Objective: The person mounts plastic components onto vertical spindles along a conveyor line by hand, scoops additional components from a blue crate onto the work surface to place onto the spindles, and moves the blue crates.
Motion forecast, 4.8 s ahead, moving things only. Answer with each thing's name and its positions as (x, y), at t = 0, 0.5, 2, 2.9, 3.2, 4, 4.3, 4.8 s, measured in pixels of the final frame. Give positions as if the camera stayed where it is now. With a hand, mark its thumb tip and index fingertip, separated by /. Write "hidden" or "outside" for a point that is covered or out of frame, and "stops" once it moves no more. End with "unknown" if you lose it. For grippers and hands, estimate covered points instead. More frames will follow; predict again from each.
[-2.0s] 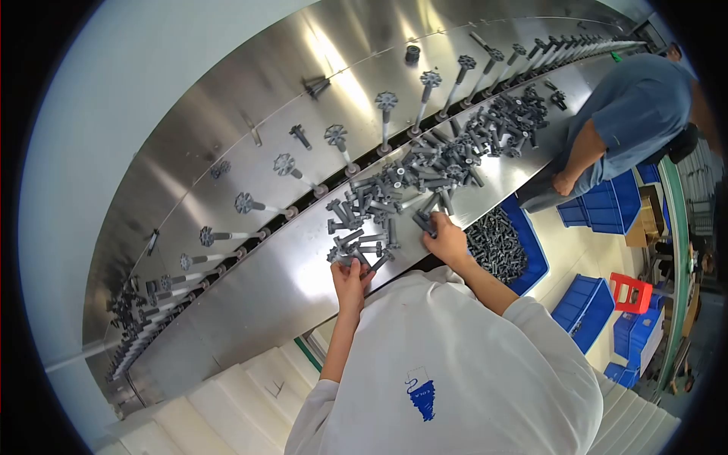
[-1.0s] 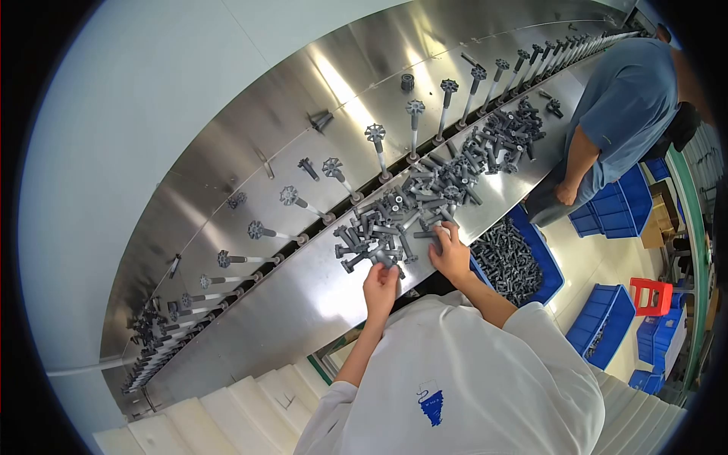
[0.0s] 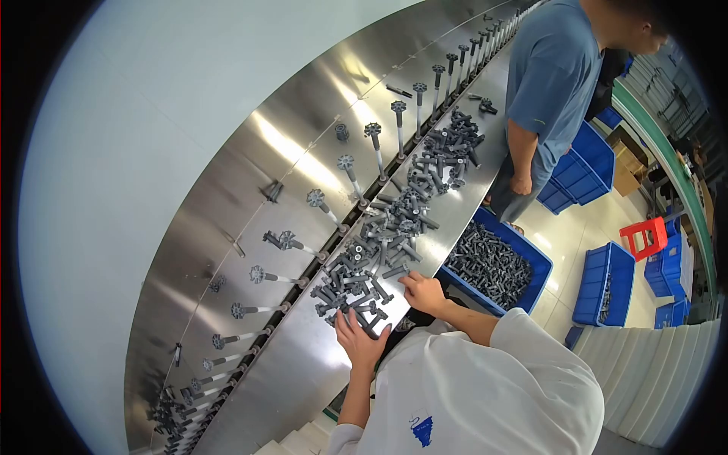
left hand: (385, 327)/(350, 311) (385, 320)/(351, 307) (482, 280)/(477, 280) (464, 252)/(446, 243) (473, 257)/(455, 246) (487, 265)/(476, 255) (490, 263)/(477, 254) (485, 258)/(476, 252)
right hand: (408, 290)/(403, 284) (421, 299)/(414, 291) (520, 301)/(516, 300) (490, 267)/(497, 269) stops

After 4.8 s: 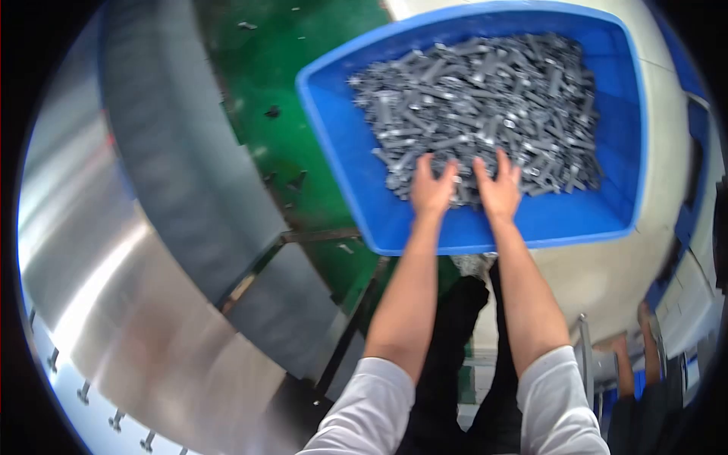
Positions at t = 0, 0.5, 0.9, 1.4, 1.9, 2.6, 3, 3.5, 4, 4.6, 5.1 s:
handful of gray plastic components: hidden (456, 185) (459, 185) (467, 169) (464, 206) hidden outside outside outside stops
left hand: (453, 161)/(429, 156) (424, 159)/(428, 161) (434, 156)/(435, 159) (458, 173)/(444, 157) (468, 254)/(422, 187) unknown
right hand: (477, 160)/(502, 151) (477, 163)/(500, 149) (476, 158)/(496, 150) (477, 166)/(493, 151) (486, 212)/(528, 167) unknown

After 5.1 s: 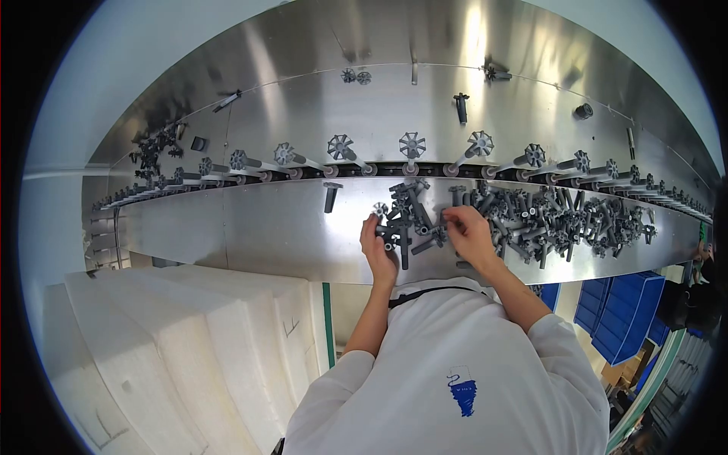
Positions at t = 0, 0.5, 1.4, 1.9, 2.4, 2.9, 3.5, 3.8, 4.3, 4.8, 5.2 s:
handful of gray plastic components: (409, 221) (410, 221) (407, 225) (416, 218) (420, 220) (438, 228) hidden hidden hidden hidden hidden
gray star-headed plastic component: hidden hidden hidden hidden hidden (412, 205) (408, 218) (400, 228) (418, 336) (417, 320) (406, 316)
left hand: (379, 236)/(372, 217) (388, 242)/(369, 221) (400, 251)/(386, 233) (363, 219)/(343, 209) (398, 209)/(385, 189) (417, 213)/(412, 200) (395, 207)/(402, 212) (394, 218)/(396, 223) (413, 335)/(418, 333) (412, 319)/(414, 317) (402, 314)/(404, 313)
right hand: (446, 225)/(444, 213) (446, 231)/(451, 226) (440, 233)/(432, 226) (421, 234)/(417, 209) (428, 221)/(424, 203) (469, 214)/(461, 192) (500, 222)/(508, 198) (503, 222)/(509, 199) (482, 244)/(473, 224) (479, 226)/(477, 206) (476, 221)/(477, 203)

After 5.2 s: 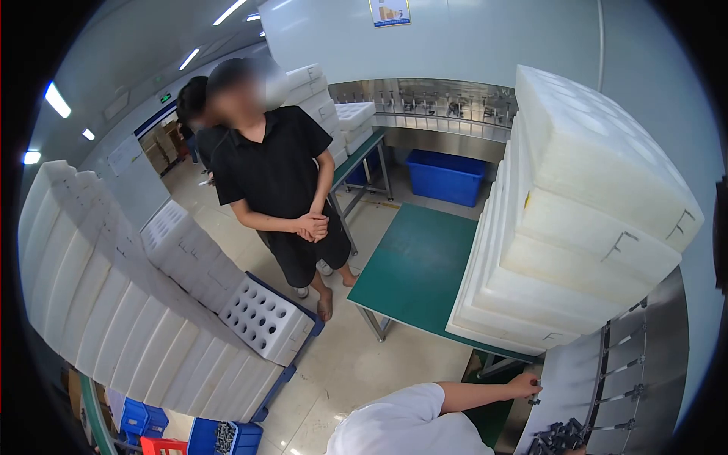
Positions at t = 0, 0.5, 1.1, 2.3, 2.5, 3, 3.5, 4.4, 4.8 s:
gray star-headed plastic component: (533, 391) (526, 391) (526, 394) (531, 411) (518, 421) outside (544, 453) outside outside
left hand: (541, 389)/(534, 390) (534, 387)/(527, 389) (537, 391)/(527, 395) (535, 409)/(536, 411) (517, 425)/(519, 425) (497, 449)/(499, 449) (548, 447)/(546, 452) outside outside
right hand: (582, 440)/(590, 439) (584, 440)/(592, 441) (586, 422)/(592, 428) (565, 428)/(562, 435) (549, 435)/(549, 439) outside outside outside outside

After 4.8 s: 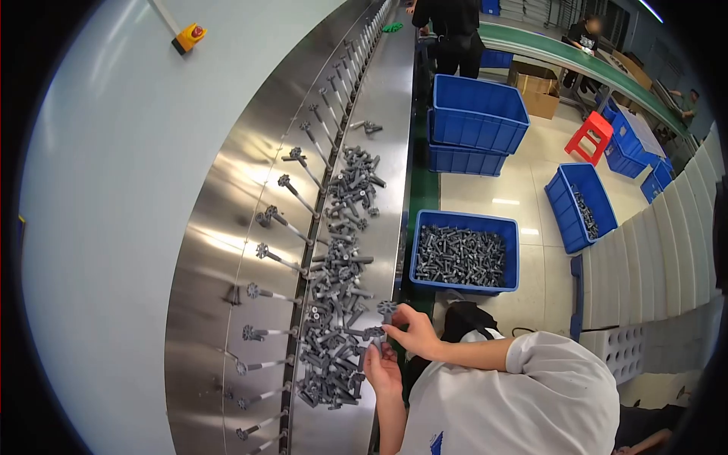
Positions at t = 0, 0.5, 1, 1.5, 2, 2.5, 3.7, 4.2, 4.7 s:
gray star-headed plastic component: (374, 338) (394, 292) (415, 188) (419, 171) (442, 140) (467, 108) hidden hidden hidden
gray star-headed plastic component: (387, 311) (394, 238) (428, 144) (431, 135) (461, 114) (497, 102) hidden hidden hidden
left hand: (370, 346)/(376, 344) (389, 300)/(394, 300) (411, 189)/(416, 193) (413, 171)/(418, 174) (436, 140)/(441, 144) (462, 104)/(465, 110) unknown
right hand: (384, 328)/(393, 317) (390, 250)/(397, 243) (430, 150)/(433, 149) (432, 142)/(436, 140) (459, 120)/(463, 119) (493, 104)/(497, 106) unknown

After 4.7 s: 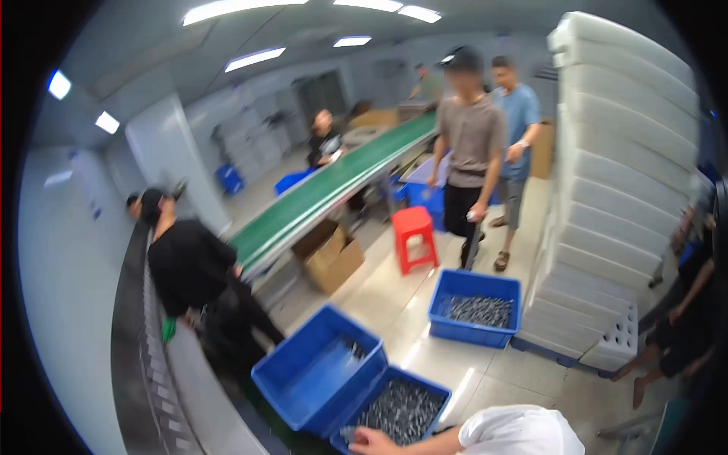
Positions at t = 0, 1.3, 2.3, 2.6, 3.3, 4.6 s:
gray star-headed plastic component: hidden outside outside outside outside (445, 454)

